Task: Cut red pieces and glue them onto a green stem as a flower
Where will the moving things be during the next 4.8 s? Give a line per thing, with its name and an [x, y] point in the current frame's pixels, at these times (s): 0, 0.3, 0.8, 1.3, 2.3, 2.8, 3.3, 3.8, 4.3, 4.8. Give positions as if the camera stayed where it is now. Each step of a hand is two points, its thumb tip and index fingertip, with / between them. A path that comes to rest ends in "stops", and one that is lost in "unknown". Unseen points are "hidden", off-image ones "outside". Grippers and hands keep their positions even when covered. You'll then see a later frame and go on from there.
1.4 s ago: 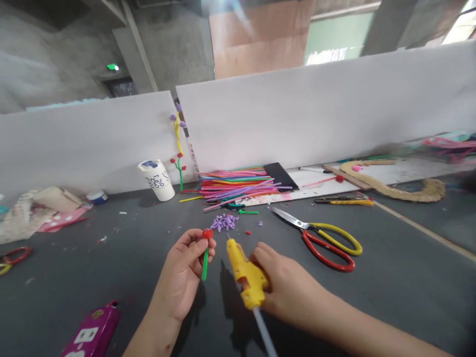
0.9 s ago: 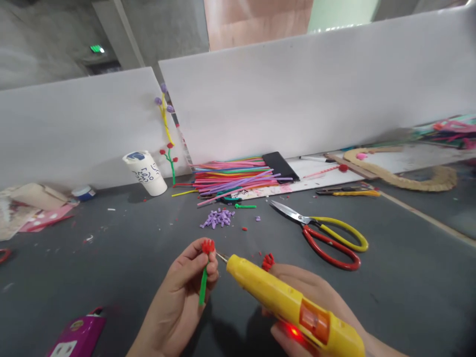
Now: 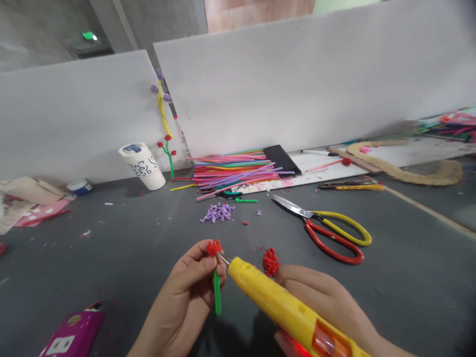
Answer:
yellow hot glue gun: [294, 315] [291, 314] [291, 314] [288, 316] [282, 301] [222, 314] [244, 317] stops
red flower with green stem: [216, 272] [216, 273] [216, 273] [215, 274] [193, 248] [215, 270] [220, 269] [231, 284] [245, 298] [240, 290]
small red pipe cleaner piece: hidden hidden hidden hidden hidden hidden hidden [272, 278] [268, 275] [263, 286]
left hand: [219, 260]/[214, 247] [220, 259]/[214, 247] [219, 259]/[215, 248] [220, 259]/[215, 248] [196, 240]/[192, 231] [219, 257]/[216, 247] [223, 259]/[219, 247] [238, 271]/[233, 258] [252, 283]/[247, 266] [246, 277]/[241, 264]
right hand: [275, 312]/[292, 334] [273, 312]/[294, 334] [279, 299]/[295, 334] [277, 305]/[301, 338] [263, 303]/[277, 315] [226, 326]/[231, 302] [260, 270]/[263, 278] [269, 268]/[259, 274] [276, 274]/[264, 280] [267, 284]/[275, 296]

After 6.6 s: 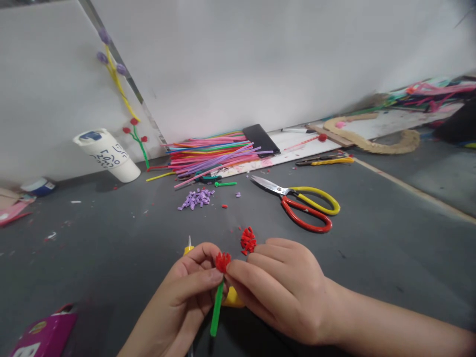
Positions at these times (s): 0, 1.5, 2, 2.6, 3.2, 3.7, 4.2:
yellow hot glue gun: [229, 298] [229, 298] [229, 298] [229, 298] [193, 294] [228, 256] [263, 276]
red flower with green stem: [220, 286] [219, 285] [208, 270] [203, 269] [175, 257] [149, 240] [179, 252]
left hand: [227, 271]/[219, 259] [226, 270]/[218, 257] [214, 260]/[207, 246] [208, 253]/[205, 243] [181, 243]/[179, 232] [158, 228]/[154, 221] [183, 243]/[181, 232]
right hand: [236, 279]/[235, 283] [244, 290]/[226, 279] [227, 276]/[229, 281] [247, 249]/[255, 268] [211, 302]/[205, 291] [241, 265]/[227, 251] [234, 273]/[246, 291]

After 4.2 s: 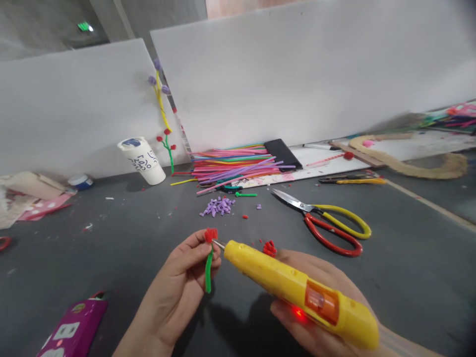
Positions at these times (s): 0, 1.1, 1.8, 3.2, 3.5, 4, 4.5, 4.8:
yellow hot glue gun: [299, 290] [294, 287] hidden [267, 300] stops
red flower with green stem: [210, 256] [210, 259] [210, 258] [216, 260] [223, 265] [233, 277] [242, 287] [243, 287]
small red pipe cleaner piece: hidden hidden hidden hidden hidden [263, 258] [267, 268] [268, 271]
left hand: [212, 247]/[213, 237] [216, 247]/[215, 239] [215, 248]/[214, 237] [219, 249]/[218, 240] [228, 254]/[227, 245] [239, 267]/[240, 256] [251, 273]/[250, 262] [251, 274]/[249, 263]

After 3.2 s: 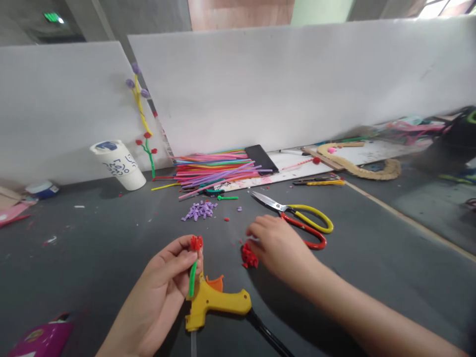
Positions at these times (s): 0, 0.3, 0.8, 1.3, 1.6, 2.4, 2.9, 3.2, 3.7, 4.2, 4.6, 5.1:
red flower with green stem: [195, 263] [202, 267] [211, 278] [220, 287] [221, 287] [224, 287] [224, 290] [222, 290] [227, 291] stops
small red pipe cleaner piece: hidden hidden [239, 257] [242, 266] [243, 269] [237, 270] [235, 267] [236, 270] [235, 269] [235, 269] hidden hidden
left hand: [198, 252]/[197, 243] [207, 257]/[205, 248] [217, 268]/[219, 257] [229, 273]/[228, 262] [229, 274]/[227, 263] [233, 275]/[233, 264] [231, 277]/[233, 263] [232, 276]/[228, 262] [236, 278]/[230, 262] [238, 280]/[232, 265] [237, 279]/[232, 262] [237, 282]/[233, 267]
right hand: [250, 243]/[247, 248] [256, 239]/[254, 248] [246, 254]/[234, 258] [247, 264]/[243, 274] [246, 267]/[249, 272] [241, 266]/[243, 275] [239, 267]/[241, 271] [245, 278]/[243, 288] [247, 285]/[242, 293] [248, 285]/[243, 296] [249, 280]/[241, 289] [249, 285]/[237, 291]

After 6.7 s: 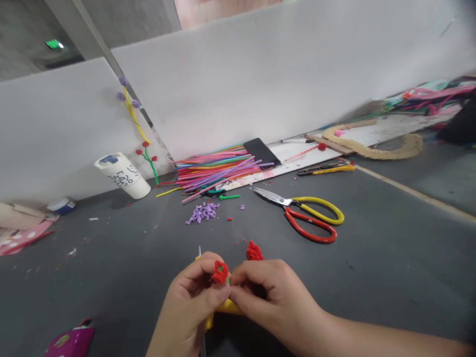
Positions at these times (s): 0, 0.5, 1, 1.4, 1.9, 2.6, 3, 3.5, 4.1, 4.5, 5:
yellow hot glue gun: [223, 307] [211, 304] [228, 274] [247, 289] [250, 286] [250, 287] [246, 287] [239, 288] [205, 308] [220, 308] [220, 308]
red flower with green stem: [220, 275] [200, 269] [166, 248] [181, 266] [184, 269] [184, 268] [186, 267] [185, 266] [187, 264] [202, 266] [209, 269]
left hand: [235, 282]/[224, 278] [205, 261]/[203, 268] [171, 244]/[171, 247] [187, 254]/[187, 261] [191, 256]/[191, 261] [191, 256]/[192, 261] [192, 256]/[193, 262] [190, 255]/[192, 261] [192, 255]/[192, 260] [207, 257]/[206, 267] [215, 258]/[214, 267]
right hand: [230, 291]/[225, 305] [225, 309]/[224, 294] [237, 284]/[233, 286] [238, 298]/[237, 319] [242, 296]/[242, 312] [242, 300]/[241, 312] [240, 299]/[240, 316] [240, 296]/[246, 315] [229, 315]/[219, 303] [252, 246]/[253, 253] [251, 242]/[246, 248]

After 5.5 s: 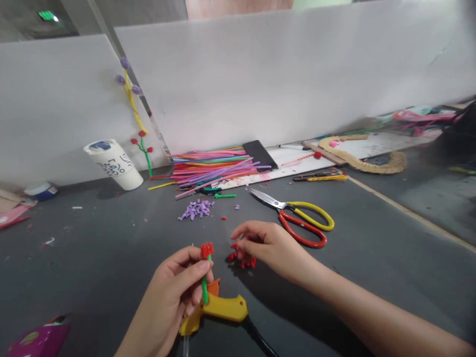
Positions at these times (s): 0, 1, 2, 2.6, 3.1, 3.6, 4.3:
red flower with green stem: [205, 268] [218, 287] [218, 292] [219, 292] [220, 289] [221, 286] [215, 279]
small red pipe cleaner piece: [234, 246] [228, 271] [226, 270] [227, 272] [229, 272] [229, 276] hidden
left hand: [213, 258]/[210, 266] [226, 276]/[222, 286] [229, 281]/[224, 291] [229, 284]/[224, 291] [230, 284]/[224, 289] [231, 283]/[224, 289] [211, 278]/[220, 282]
right hand: [238, 245]/[231, 245] [233, 267]/[232, 272] [236, 290]/[228, 289] [235, 291]/[230, 288] [236, 287]/[230, 288] [242, 290]/[235, 295] [243, 297]/[237, 305]

